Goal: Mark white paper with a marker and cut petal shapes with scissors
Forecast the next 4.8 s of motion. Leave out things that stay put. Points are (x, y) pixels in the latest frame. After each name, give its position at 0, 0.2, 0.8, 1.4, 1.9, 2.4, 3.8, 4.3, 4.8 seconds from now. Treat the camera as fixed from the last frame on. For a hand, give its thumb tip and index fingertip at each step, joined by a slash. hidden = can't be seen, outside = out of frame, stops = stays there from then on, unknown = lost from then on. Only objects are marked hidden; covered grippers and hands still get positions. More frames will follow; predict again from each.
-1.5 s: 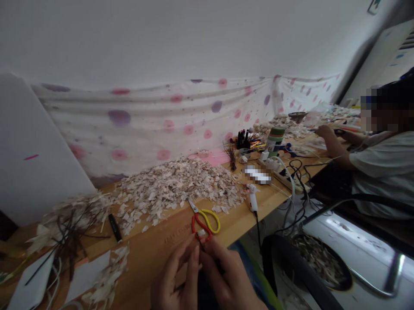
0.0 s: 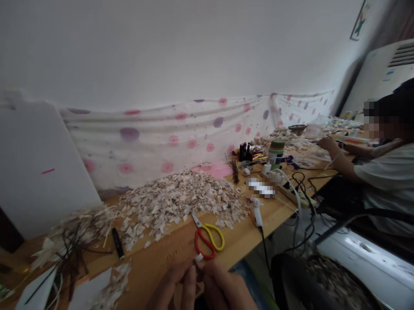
small white paper piece: (201, 263) (201, 263) (197, 262) (196, 263) (195, 262) (195, 264) (196, 264) (191, 264) (192, 265)

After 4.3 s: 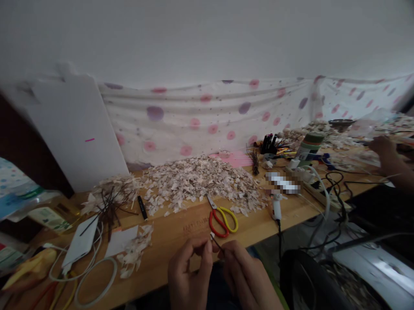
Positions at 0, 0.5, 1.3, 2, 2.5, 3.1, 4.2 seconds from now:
right hand: (224, 251)/(221, 271) (223, 253)/(218, 260) (222, 251)/(220, 261) (223, 252)/(216, 255) (222, 249)/(217, 254) (220, 251)/(218, 261) (227, 251)/(214, 258)

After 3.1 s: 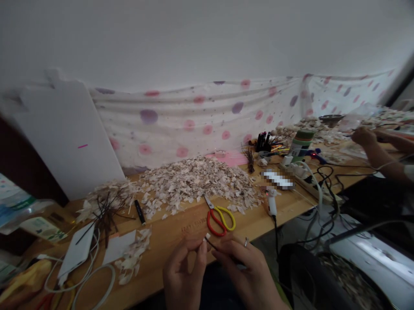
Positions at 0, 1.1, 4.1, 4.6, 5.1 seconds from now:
thin brown stem: (217, 249) (219, 250) (254, 212) (222, 198) (197, 218)
small white paper piece: (208, 237) (206, 240) hidden (216, 255) (160, 237)
right hand: (216, 249)/(214, 260) (222, 249)/(210, 257) (251, 220)/(242, 217) (224, 203)/(220, 204) (200, 221)/(199, 228)

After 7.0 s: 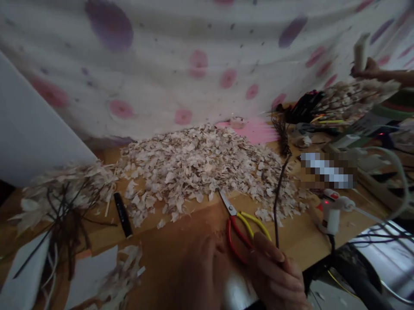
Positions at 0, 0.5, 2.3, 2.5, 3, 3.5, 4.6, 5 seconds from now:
red and yellow scissors: (240, 225) (240, 225) (258, 222) stops
thin brown stem: (276, 226) (292, 225) (307, 281) (280, 295) (262, 298) (245, 300) outside outside
left hand: (217, 255)/(228, 256) (230, 257)/(241, 245) (257, 248)/(264, 246) (237, 292)/(233, 252) outside/(277, 308) (138, 289)/(146, 259) (88, 299)/(95, 284) outside/(47, 293)
right hand: (286, 260)/(283, 264) (291, 250)/(282, 256) (321, 304)/(297, 288) outside/(271, 294) unknown

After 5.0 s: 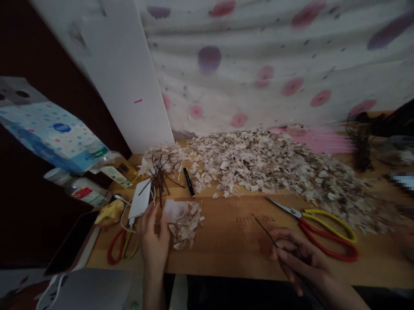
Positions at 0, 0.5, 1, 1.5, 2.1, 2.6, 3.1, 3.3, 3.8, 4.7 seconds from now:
thin brown stem: (279, 251) (281, 251) (285, 244) (235, 209) (216, 187) (212, 187) stops
white paper sheet: (175, 211) (175, 211) (175, 211) (175, 211) (175, 211) (175, 211) (177, 209) (176, 210) (171, 204) (237, 242)
left hand: (165, 215)/(161, 203) (160, 215)/(159, 203) (172, 214)/(170, 205) (250, 241)/(255, 251) (222, 232)/(229, 233) (169, 212)/(172, 209) (165, 215)/(166, 209) (164, 215)/(162, 207) (159, 207)/(162, 207) (223, 224)/(219, 217)
right hand: (274, 245)/(269, 238) (275, 247)/(269, 239) (280, 238)/(275, 231) (217, 187)/(216, 188) (207, 187)/(204, 188) (211, 189)/(209, 187) (213, 187)/(209, 189) (212, 186)/(210, 190) (218, 187)/(214, 188) (251, 195)/(245, 217)

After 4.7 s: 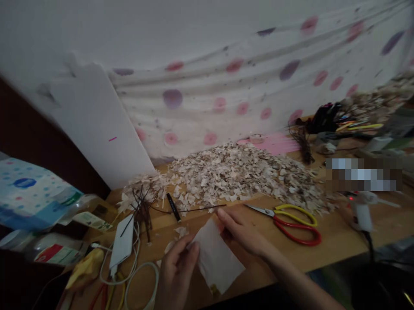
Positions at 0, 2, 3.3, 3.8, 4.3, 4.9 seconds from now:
red and yellow scissors: (286, 219) hidden (298, 246) (296, 243) (310, 245) (297, 252)
white paper sheet: (216, 257) (254, 224) (272, 230) (267, 226) (248, 219) (256, 231)
left hand: (201, 242)/(200, 237) (252, 200)/(241, 209) (276, 207)/(265, 219) (269, 205)/(258, 208) (241, 195)/(236, 198) (245, 210)/(241, 216)

